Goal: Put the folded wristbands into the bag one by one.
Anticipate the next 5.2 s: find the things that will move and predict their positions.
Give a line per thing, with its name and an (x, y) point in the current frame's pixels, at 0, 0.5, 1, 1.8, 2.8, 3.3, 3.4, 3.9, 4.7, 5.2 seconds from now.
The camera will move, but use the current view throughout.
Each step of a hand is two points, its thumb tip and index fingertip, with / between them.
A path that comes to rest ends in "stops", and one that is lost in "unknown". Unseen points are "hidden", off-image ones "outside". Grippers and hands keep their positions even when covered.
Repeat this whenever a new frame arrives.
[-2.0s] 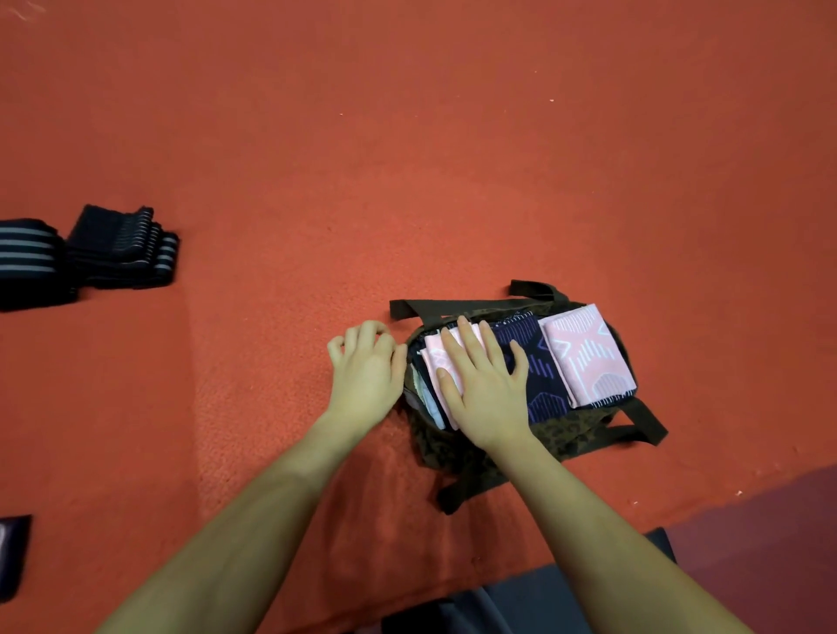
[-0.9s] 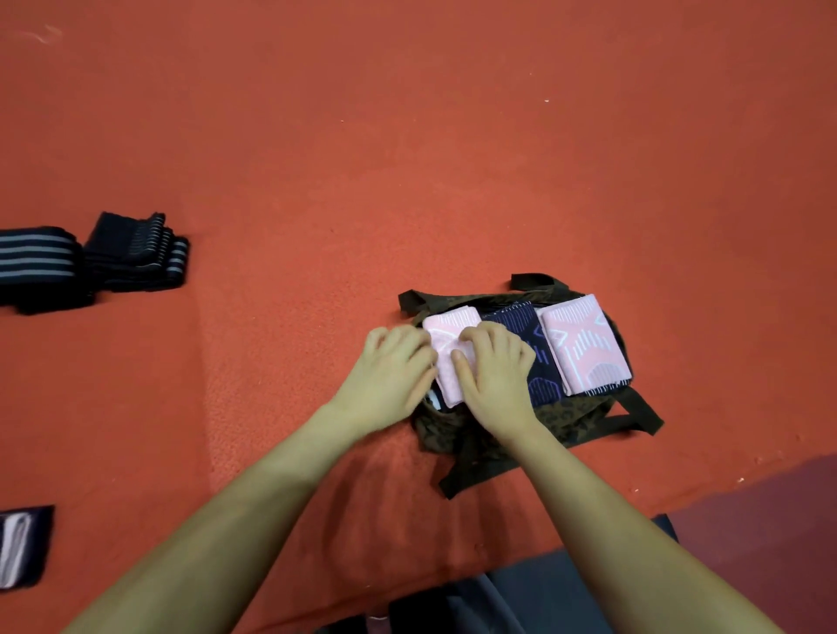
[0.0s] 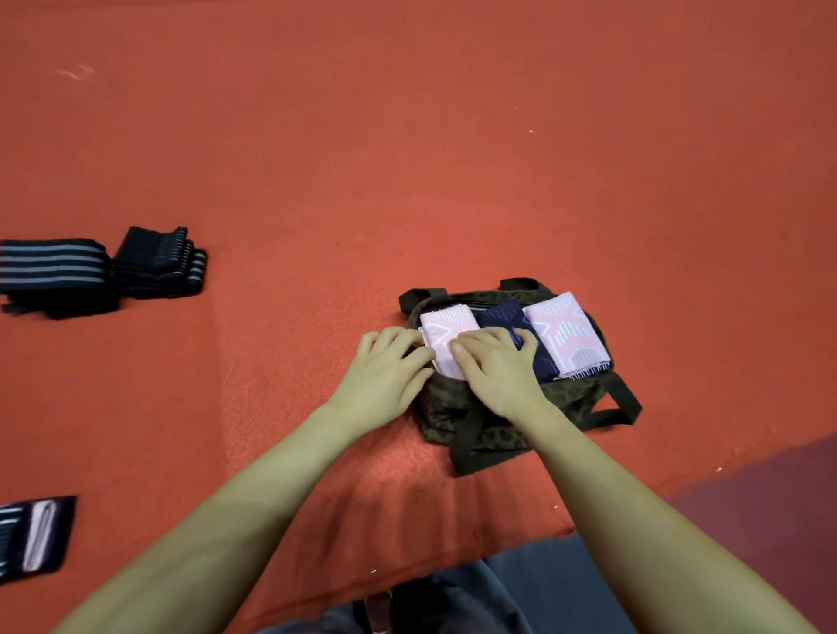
leopard-print tote bag: (510, 376) (491, 379) stops
black white-patterned wristband stack: (34, 539) (34, 539) (34, 539) (51, 541) (111, 478) (107, 475) (103, 461) (216, 375) (513, 341) (511, 342)
left hand: (425, 368)/(422, 361) (223, 394)/(227, 378) outside outside/(3, 505) (59, 482)/(48, 450) (41, 480)/(45, 455) (43, 466)/(41, 438) (192, 370)/(179, 334) (548, 304)/(540, 289) (515, 308)/(520, 280)
right hand: (457, 344)/(447, 348) (260, 372)/(273, 364) (19, 479)/(57, 456) outside/(31, 486) (77, 470)/(95, 436) (84, 486)/(106, 451) (69, 470)/(101, 434) (220, 374)/(222, 330) (543, 322)/(552, 333) (537, 337)/(548, 346)

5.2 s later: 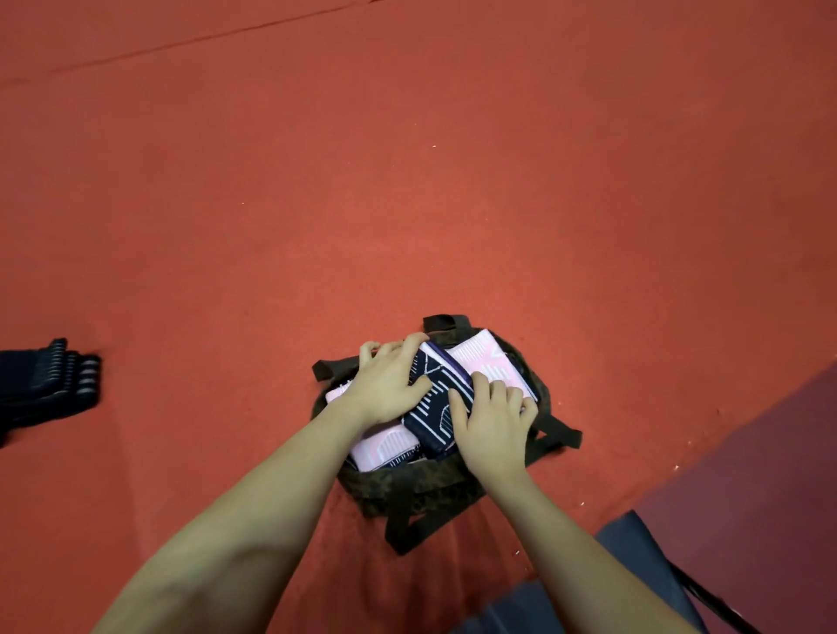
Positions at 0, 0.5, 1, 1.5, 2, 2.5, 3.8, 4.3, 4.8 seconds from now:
black thin-striped wristband stack: (47, 383) (47, 383) (47, 383) (47, 383) (47, 383) (47, 383) (60, 410) (104, 421) (125, 445)
left hand: (426, 366)/(429, 332) (428, 365)/(423, 330) (423, 394)/(425, 348) (414, 386)/(413, 333) (270, 375)/(272, 347) outside (15, 393)/(19, 369) (85, 412)/(87, 380) (97, 438)/(100, 417)
right hand: (456, 393)/(474, 394) (454, 389)/(460, 390) (447, 370)/(445, 343) (433, 367)/(432, 330) (316, 355)/(325, 340) (38, 373)/(55, 351) (50, 402)/(77, 381) (97, 425)/(122, 399) (119, 442)/(148, 416)

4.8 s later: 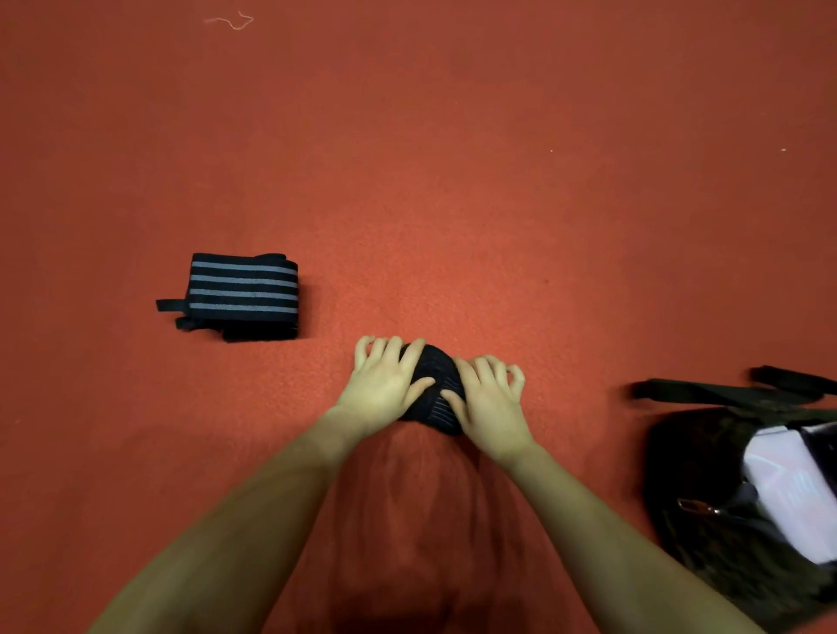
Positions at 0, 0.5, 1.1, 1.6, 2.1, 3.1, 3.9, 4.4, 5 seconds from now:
leopard-print tote bag: (743, 503) (743, 503) (743, 503) (743, 503) (743, 503) outside outside outside outside
black thin-striped wristband stack: (434, 388) (522, 426) outside outside outside outside outside outside outside
left hand: (430, 376)/(411, 349) (511, 406)/(488, 368) outside outside outside outside outside (765, 451)/(702, 417) (778, 442)/(735, 456)
right hand: (447, 389)/(459, 366) (537, 424)/(540, 391) outside outside outside outside outside outside outside

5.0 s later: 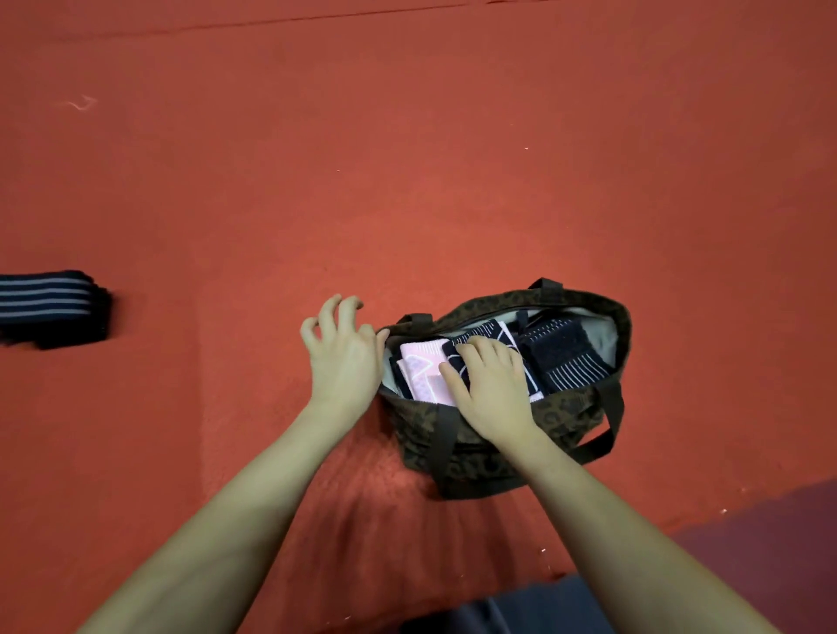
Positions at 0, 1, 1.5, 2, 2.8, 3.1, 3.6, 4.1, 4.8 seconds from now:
leopard-print tote bag: (504, 392) (503, 405) (490, 403) (554, 382) stops
gray-striped wrist wrap stack: (52, 309) (52, 309) (52, 309) (52, 309) (69, 312) (79, 322) (88, 348) (91, 392) (87, 398)
left hand: (376, 335)/(357, 352) (426, 384)/(424, 376) (386, 376)/(385, 357) (126, 330)/(142, 316) (10, 287)/(13, 267) (24, 304)/(29, 290) (32, 333)/(43, 315) (46, 391)/(40, 367) (52, 407)/(49, 354)
right hand: (445, 362)/(461, 355) (490, 376)/(483, 371) (437, 360)/(434, 351) (174, 311)/(187, 302) (37, 294)/(62, 272) (32, 306)/(69, 281) (39, 336)/(68, 309) (47, 394)/(83, 347) (40, 402)/(76, 349)

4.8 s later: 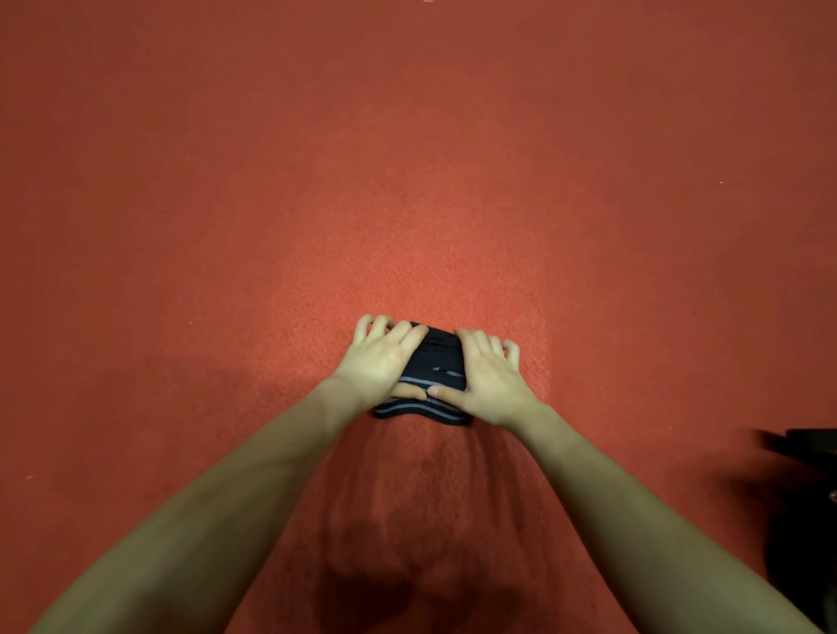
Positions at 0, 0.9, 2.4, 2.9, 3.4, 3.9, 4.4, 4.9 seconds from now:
leopard-print tote bag: (804, 529) (804, 529) (804, 529) (804, 529) (804, 529) (738, 478) (773, 488) (815, 507)
gray-striped wrist wrap stack: (426, 374) (423, 390) outside outside outside outside outside outside
left hand: (434, 391)/(427, 321) (415, 425)/(409, 355) outside outside outside outside outside outside
right hand: (426, 383)/(453, 326) (428, 406)/(449, 354) outside outside outside outside outside outside

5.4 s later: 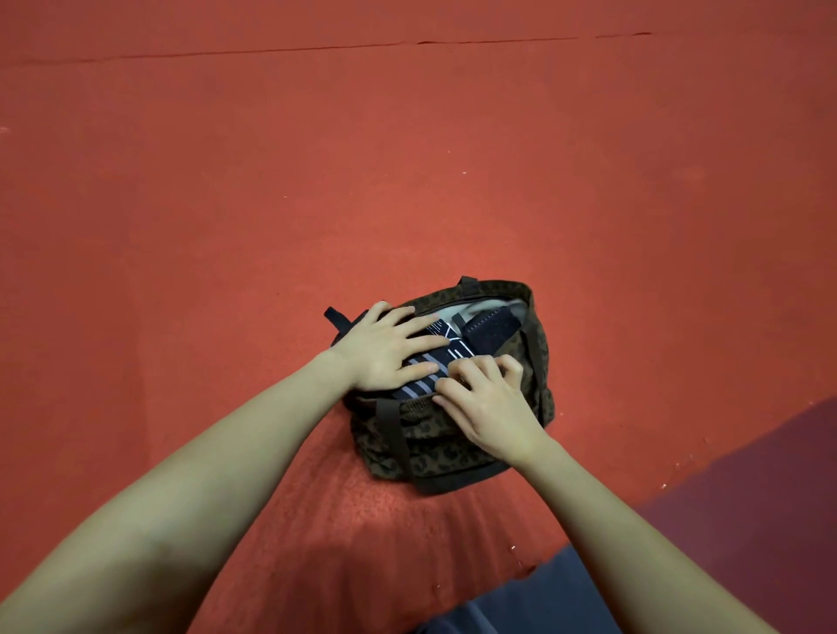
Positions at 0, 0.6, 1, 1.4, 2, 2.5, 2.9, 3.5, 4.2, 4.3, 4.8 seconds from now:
leopard-print tote bag: (451, 390) (446, 390) (449, 393) (447, 395) (446, 390) (455, 388) (458, 382) stops
gray-striped wrist wrap stack: (396, 362) (372, 371) (373, 374) (357, 380) (365, 374) (361, 374) (382, 389) (392, 385) (391, 390) (401, 388) (399, 380)
left hand: (436, 363)/(448, 335) (414, 361)/(421, 362) (423, 361)/(419, 371) (413, 375)/(417, 366) (366, 326)/(360, 300) (367, 344)/(363, 309) (396, 361)/(393, 317) (411, 372)/(356, 293) (401, 381)/(379, 328) (411, 377)/(389, 320) (351, 361)/(323, 353)
right hand: (439, 384)/(445, 383) (440, 367)/(430, 345) (458, 374)/(455, 346) (442, 386)/(448, 382) (407, 301)/(398, 297) (383, 317)/(387, 322) (397, 289)/(399, 301) (419, 290)/(415, 296) (390, 289)/(388, 300) (397, 284)/(397, 295) (412, 301)/(409, 303)

